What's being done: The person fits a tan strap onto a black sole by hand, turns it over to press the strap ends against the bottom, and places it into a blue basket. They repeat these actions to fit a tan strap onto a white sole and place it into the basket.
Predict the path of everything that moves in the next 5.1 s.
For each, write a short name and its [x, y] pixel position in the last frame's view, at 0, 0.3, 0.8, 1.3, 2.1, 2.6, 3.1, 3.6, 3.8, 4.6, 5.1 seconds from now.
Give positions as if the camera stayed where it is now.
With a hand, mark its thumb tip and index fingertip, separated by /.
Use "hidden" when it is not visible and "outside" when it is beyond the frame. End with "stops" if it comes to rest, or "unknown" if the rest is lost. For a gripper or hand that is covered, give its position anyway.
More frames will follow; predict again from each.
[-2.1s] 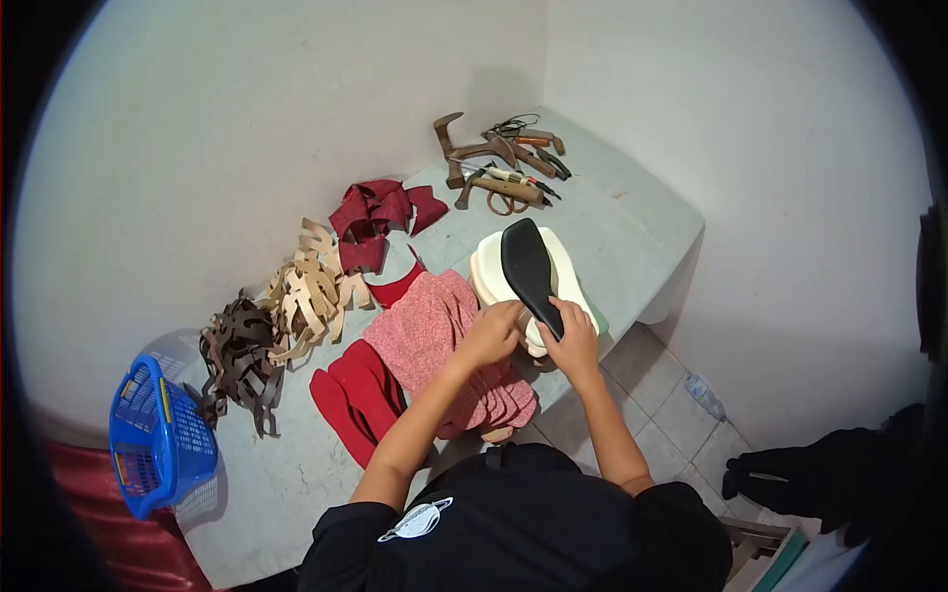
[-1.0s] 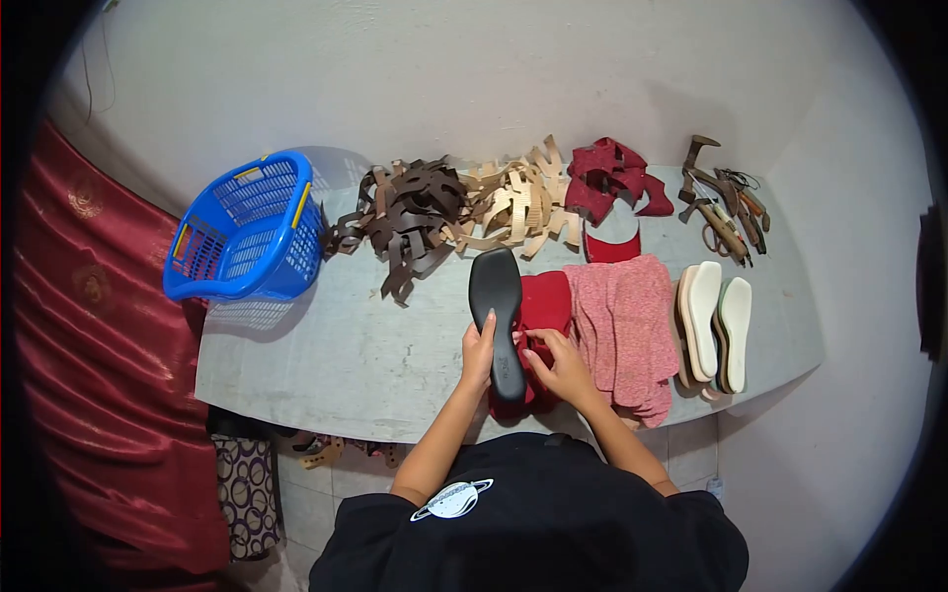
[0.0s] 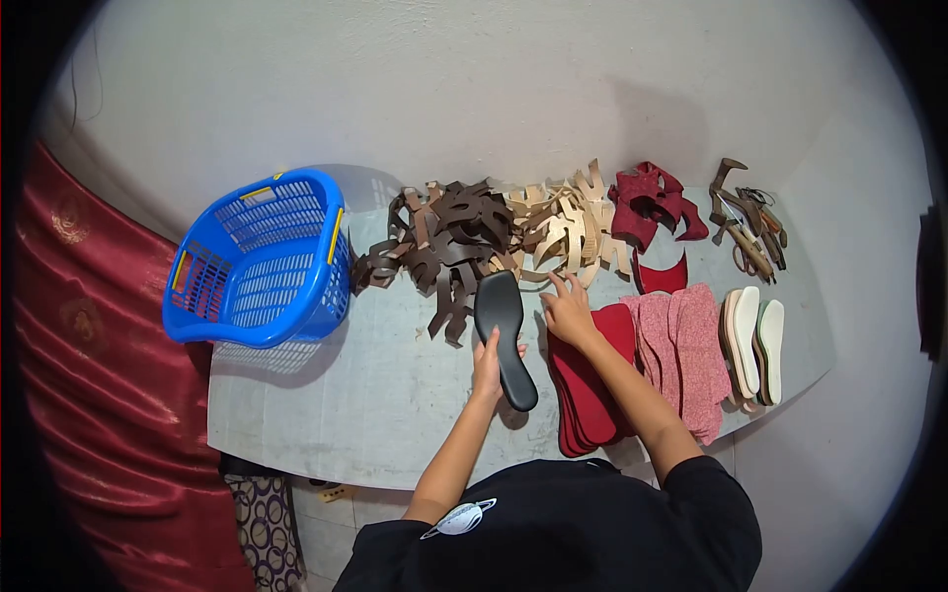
black sole: [505, 337] [507, 340] [512, 335] [514, 339] [498, 342] [510, 358] [515, 399] [523, 414] [526, 413] [529, 414] [532, 420]
tan H-shaped strap: [564, 229] [564, 229] [559, 223] [573, 212] [576, 261] [560, 310] [542, 334] [533, 351] [527, 350] [518, 361] [535, 379]
left hand: [494, 329]/[507, 328] [495, 332]/[509, 332] [500, 328]/[515, 327] [500, 330]/[515, 329] [483, 332]/[492, 328] [494, 340]/[515, 343] [519, 368]/[525, 354] [531, 385]/[527, 361] [534, 384]/[533, 365] [530, 377]/[526, 364] [531, 401]/[522, 377]
right hand: [549, 309]/[547, 296] [558, 291]/[551, 275] [567, 246]/[561, 235] [591, 223]/[590, 206] [607, 280]/[605, 257] [577, 330]/[591, 288] [567, 356]/[549, 325] [562, 371]/[528, 352] [558, 369]/[524, 354] [539, 381]/[520, 367] [547, 392]/[604, 355]

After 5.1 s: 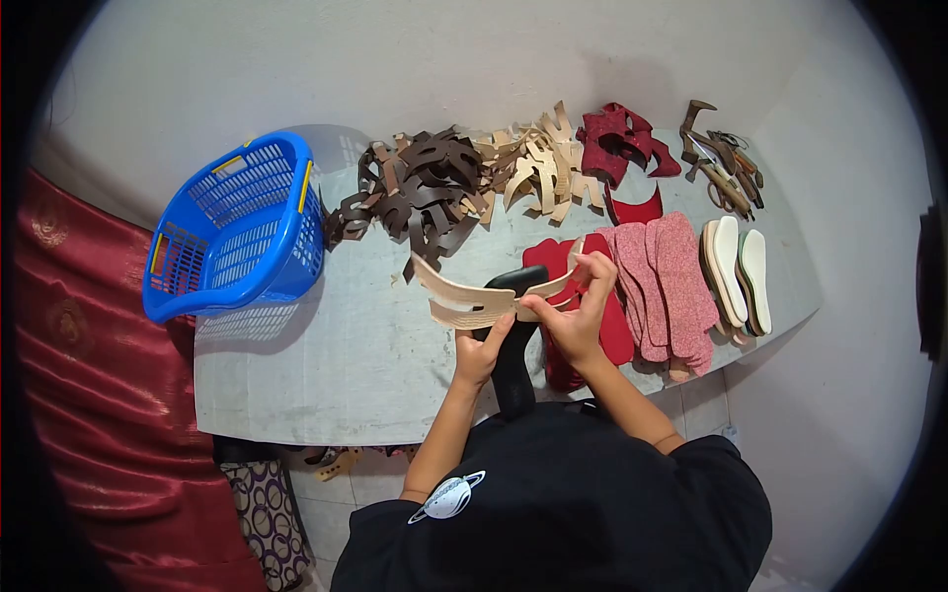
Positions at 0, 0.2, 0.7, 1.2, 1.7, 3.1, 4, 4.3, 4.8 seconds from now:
black sole: [512, 340] [516, 346] [515, 347] [529, 366] [529, 400] [533, 342] [536, 343] stops
tan H-shaped strap: [512, 305] [519, 310] [515, 313] [499, 386] [487, 427] [481, 351] [509, 396] [511, 402] [513, 406]
left hand: [509, 318]/[497, 295] [515, 324]/[508, 304] [513, 320]/[507, 304] [530, 370]/[528, 349] [529, 395]/[533, 373] [525, 348]/[387, 327] [504, 392]/[513, 376] [514, 400]/[523, 385] [511, 401]/[525, 389]
right hand: [523, 301]/[579, 257] [528, 307]/[580, 256] [528, 310]/[569, 253] [553, 381]/[557, 307] [570, 410]/[580, 386] [551, 354]/[553, 336] [567, 375]/[559, 378] [571, 381]/[565, 384] [572, 381]/[566, 387]

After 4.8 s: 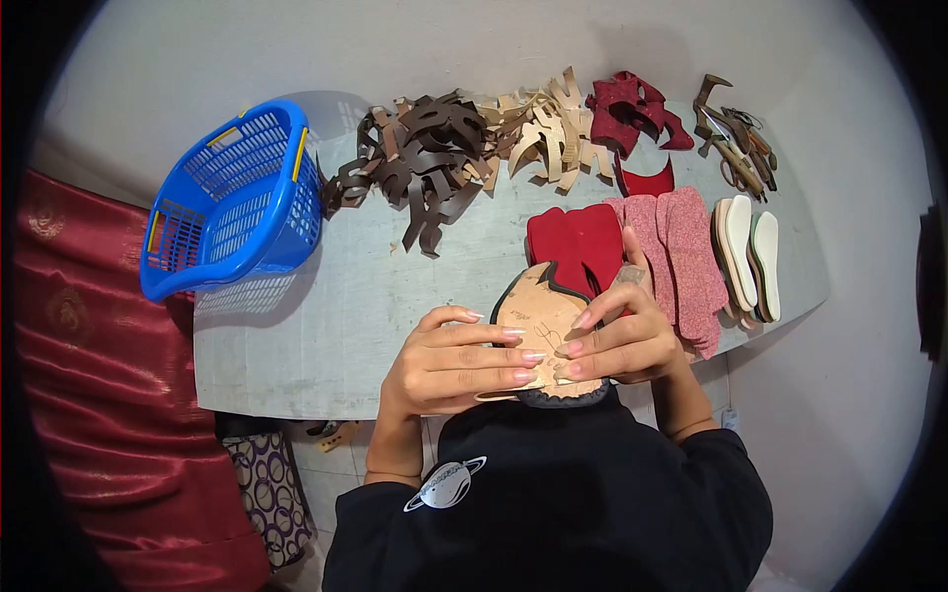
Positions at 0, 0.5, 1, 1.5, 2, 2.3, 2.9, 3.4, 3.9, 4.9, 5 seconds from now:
black sole: [541, 329] [541, 327] [545, 333] [527, 320] [521, 329] [505, 341] [524, 289] [512, 287] [505, 281] [493, 279] [488, 277]
tan H-shaped strap: [511, 392] [511, 398] [546, 376] [552, 361] [545, 379] [529, 390] [513, 369] [506, 372] [496, 372] [491, 366] [487, 362]
left hand: [509, 386]/[525, 374] [525, 400]/[535, 376] [535, 384]/[538, 371] [516, 370]/[532, 353] [508, 386]/[505, 387] [491, 401]/[488, 399] [391, 363]/[399, 315] [419, 334]/[476, 327] [436, 334]/[483, 319] [464, 322]/[481, 325] [462, 318]/[477, 318]
right hand: [576, 367]/[569, 374] [581, 366]/[575, 373] [582, 360]/[575, 370] [570, 352]/[563, 349] [567, 375]/[569, 378] [551, 384]/[549, 388] [556, 377]/[556, 381] [548, 377]/[548, 383] [541, 376]/[549, 382] [522, 377]/[534, 377] [518, 372]/[527, 372]

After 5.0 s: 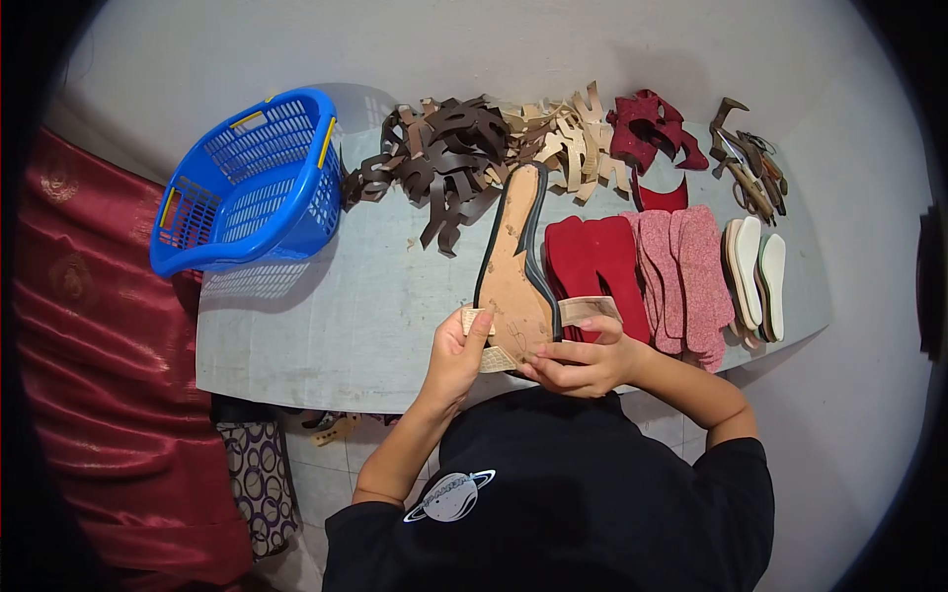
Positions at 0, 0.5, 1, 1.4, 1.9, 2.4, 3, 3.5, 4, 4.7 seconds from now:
black sole: [514, 272] [488, 261] [513, 257] [514, 252] [528, 248] [527, 246] [529, 247] stops
tan H-shaped strap: [507, 355] [504, 329] [520, 327] [520, 322] [530, 317] [529, 317] [530, 317] [530, 316] [536, 317] [531, 310]
left hand: [486, 310]/[498, 312] [469, 297]/[474, 294] [495, 298]/[496, 294] [498, 299]/[497, 294] [509, 302]/[506, 295] [508, 303]/[504, 297] [510, 300]/[507, 294] [511, 297]/[509, 290] stops
right hand: [537, 366]/[547, 367] [591, 315]/[592, 275] [595, 294]/[560, 283] [559, 309]/[545, 284] [559, 300]/[553, 287] [551, 302]/[548, 286] [554, 299]/[549, 286] [555, 297]/[550, 280] [555, 297]/[557, 291] [547, 304]/[553, 288]

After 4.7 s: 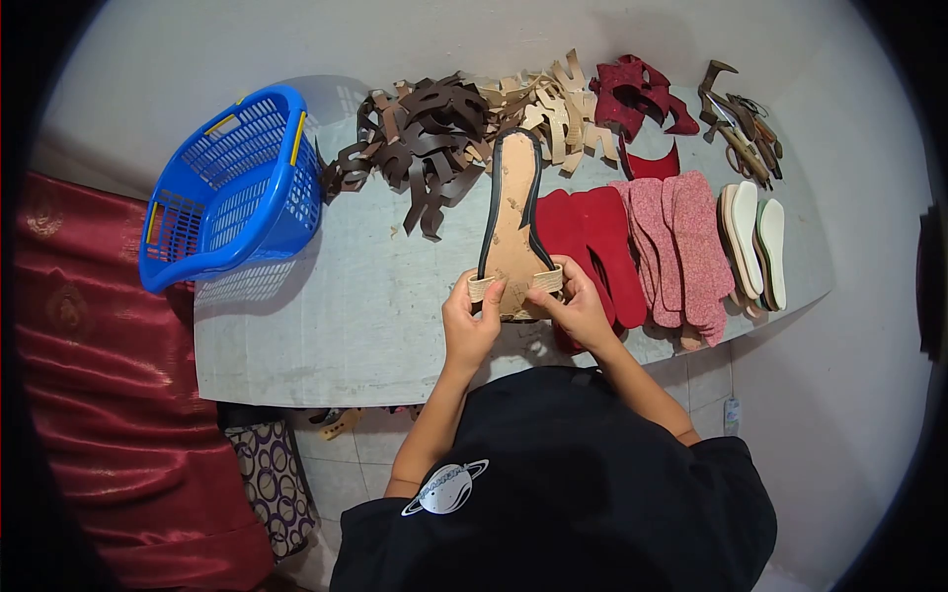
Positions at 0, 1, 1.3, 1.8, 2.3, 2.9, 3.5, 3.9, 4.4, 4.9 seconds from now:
black sole: [514, 231] [517, 246] [518, 247] [509, 237] [514, 236] [543, 340] [550, 356] [525, 374] [416, 375] [274, 336]
tan H-shaped strap: [515, 295] [521, 298] [521, 299] [517, 291] [521, 284] [508, 278] [514, 309] [479, 342] [374, 355] [249, 317]
left hand: [501, 283]/[498, 274] [513, 308]/[501, 263] [515, 311]/[505, 278] [511, 306]/[506, 291] [515, 297]/[509, 281] [493, 297]/[493, 281] [457, 326]/[440, 291] [404, 359]/[435, 329] [373, 355]/[366, 347] [266, 312]/[264, 317]
right hand: [532, 287]/[538, 269] [537, 285]/[539, 271] [535, 286]/[537, 272] [534, 298]/[536, 267] [535, 301]/[532, 282] [584, 268]/[553, 261] [561, 360]/[540, 340] [535, 374]/[513, 350] [451, 373]/[433, 352] [325, 344]/[322, 331]

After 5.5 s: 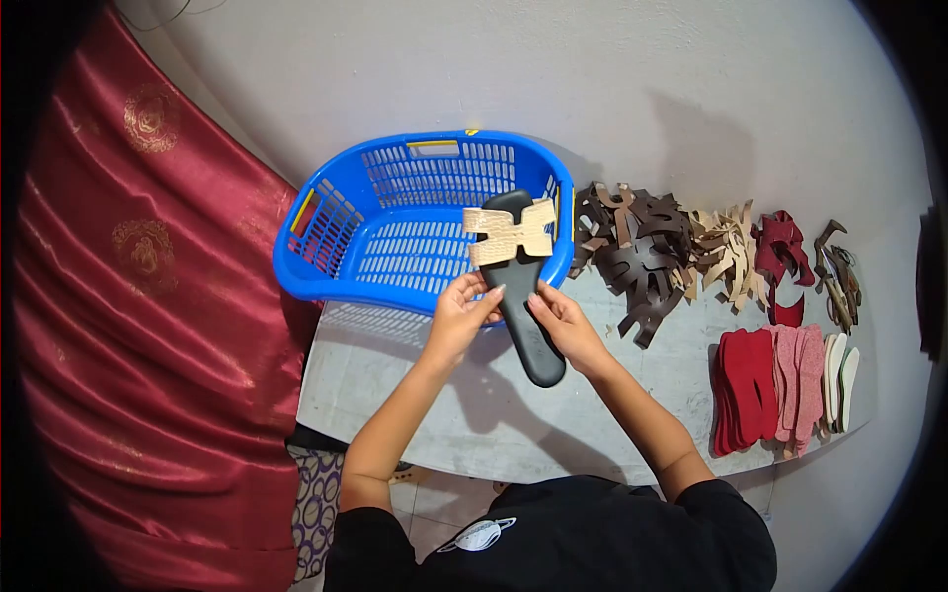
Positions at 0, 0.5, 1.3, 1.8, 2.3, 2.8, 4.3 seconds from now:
black sole: [520, 290] [494, 223] [502, 272] [501, 262] [513, 262] stops
tan H-shaped strap: [511, 234] [494, 187] [507, 244] [505, 235] [514, 240] stops
left hand: [498, 291]/[493, 278] [482, 218]/[483, 218] [493, 268]/[485, 261] [500, 258]/[483, 237] [517, 291]/[498, 298] [523, 308]/[509, 318] [490, 282]/[484, 299]
right hand: [530, 299]/[516, 282] [538, 265]/[531, 261] [540, 264]/[532, 264] [545, 264]/[539, 260] [548, 273]/[550, 264] [569, 281]/[569, 273] [570, 280]/[571, 262]

